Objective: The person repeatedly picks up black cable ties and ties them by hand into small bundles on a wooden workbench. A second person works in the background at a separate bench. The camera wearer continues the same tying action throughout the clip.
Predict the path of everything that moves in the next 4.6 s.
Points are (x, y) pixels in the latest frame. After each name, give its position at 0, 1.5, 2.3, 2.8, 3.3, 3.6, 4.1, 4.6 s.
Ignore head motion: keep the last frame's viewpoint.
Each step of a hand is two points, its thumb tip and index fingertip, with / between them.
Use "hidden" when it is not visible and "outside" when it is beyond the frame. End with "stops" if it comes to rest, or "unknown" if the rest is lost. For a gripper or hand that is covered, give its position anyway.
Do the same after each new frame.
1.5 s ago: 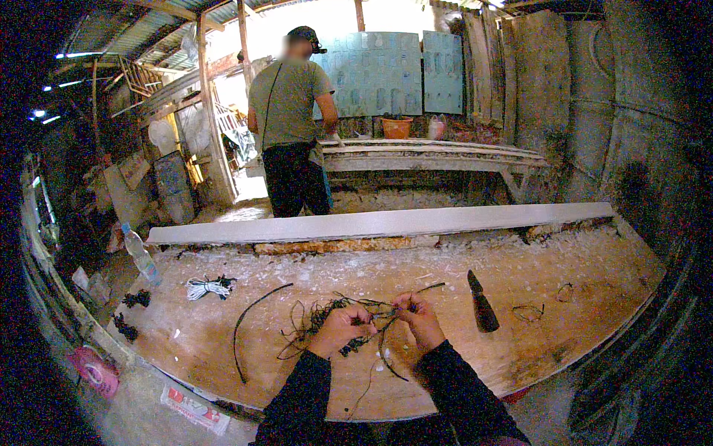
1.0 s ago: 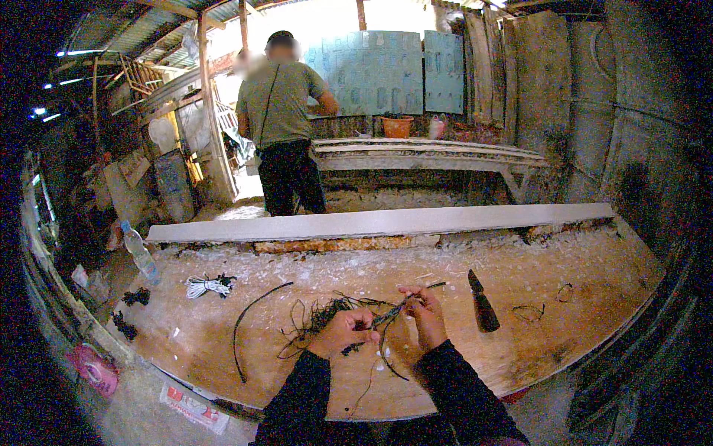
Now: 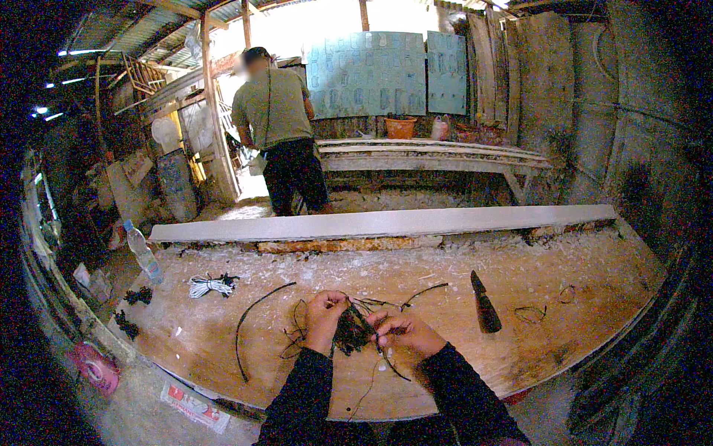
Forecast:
left hand: (346, 300)/(344, 299) (389, 344)/(385, 344) (340, 297)/(338, 297) (346, 301)/(346, 300) (357, 305)/(356, 303) (369, 313)/(369, 309) (391, 343)/(391, 339) (367, 311)/(360, 315)
right hand: (380, 342)/(376, 339) (408, 297)/(404, 292) (371, 342)/(362, 336) (370, 351)/(363, 345) (376, 336)/(382, 334) (387, 321)/(393, 317) (413, 298)/(415, 298) (405, 300)/(406, 295)

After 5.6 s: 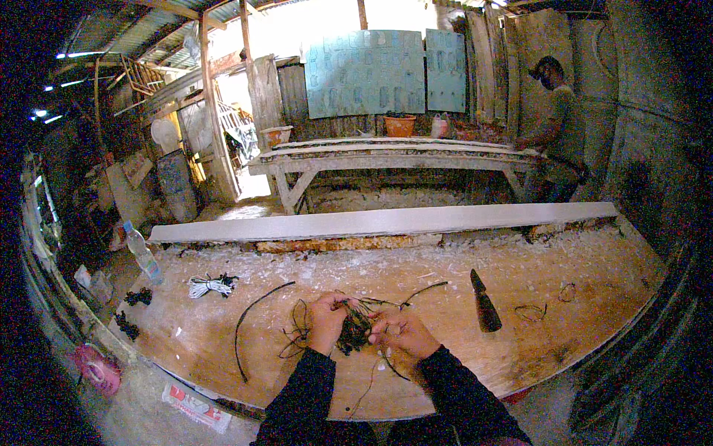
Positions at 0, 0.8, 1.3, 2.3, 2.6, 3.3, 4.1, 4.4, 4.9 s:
left hand: (353, 304)/(351, 301) (387, 343)/(380, 338) (354, 303)/(348, 306) (348, 303)/(350, 299) (369, 315)/(366, 312) (398, 353)/(393, 350) (337, 294)/(333, 296) (334, 295)/(331, 297) (343, 300)/(343, 297)
right hand: (376, 339)/(372, 336) (404, 299)/(404, 299) (395, 308)/(395, 302) (376, 342)/(373, 336) (391, 317)/(393, 314) (407, 301)/(404, 293) (379, 330)/(375, 326) (373, 340)/(360, 338) (371, 347)/(364, 341)

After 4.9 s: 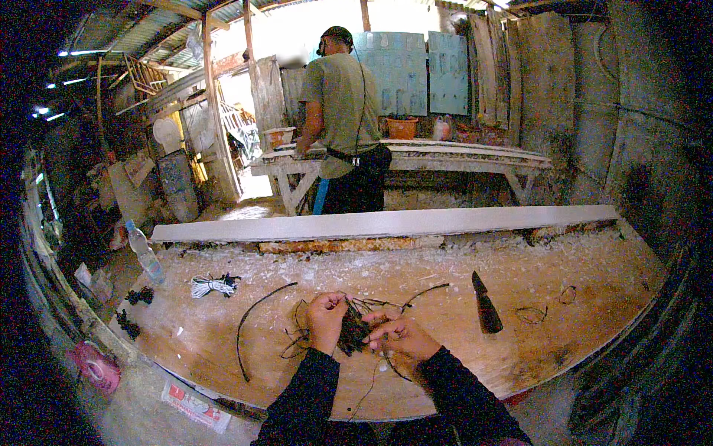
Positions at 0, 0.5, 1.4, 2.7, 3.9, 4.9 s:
left hand: (345, 301)/(346, 298) (363, 311)/(361, 305) (385, 343)/(381, 344) (347, 303)/(347, 303) (400, 344)/(394, 343) (339, 292)/(338, 295)
right hand: (373, 347)/(367, 341) (384, 328)/(388, 328) (403, 308)/(400, 296) (376, 344)/(372, 341) (409, 300)/(408, 296) (390, 316)/(390, 314)

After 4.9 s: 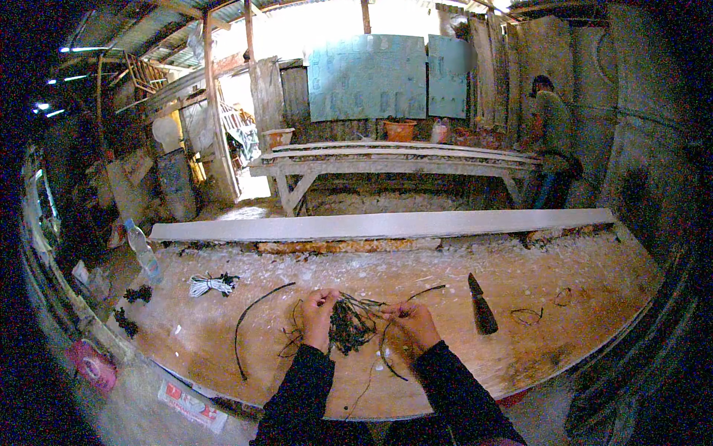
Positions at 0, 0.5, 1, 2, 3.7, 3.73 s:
curved black tie strip: (385, 328) (385, 328) (387, 329) (380, 305) (350, 293) (350, 293)
left hand: (336, 292)/(335, 295) (333, 294)/(330, 296) (345, 297)/(343, 294) (354, 301)/(354, 299) (296, 284)/(298, 279) (295, 285)/(297, 280)
right hand: (386, 316)/(386, 314) (381, 327)/(383, 326) (391, 333)/(393, 330) (388, 316)/(392, 308) (408, 305)/(404, 302) (409, 306)/(403, 302)

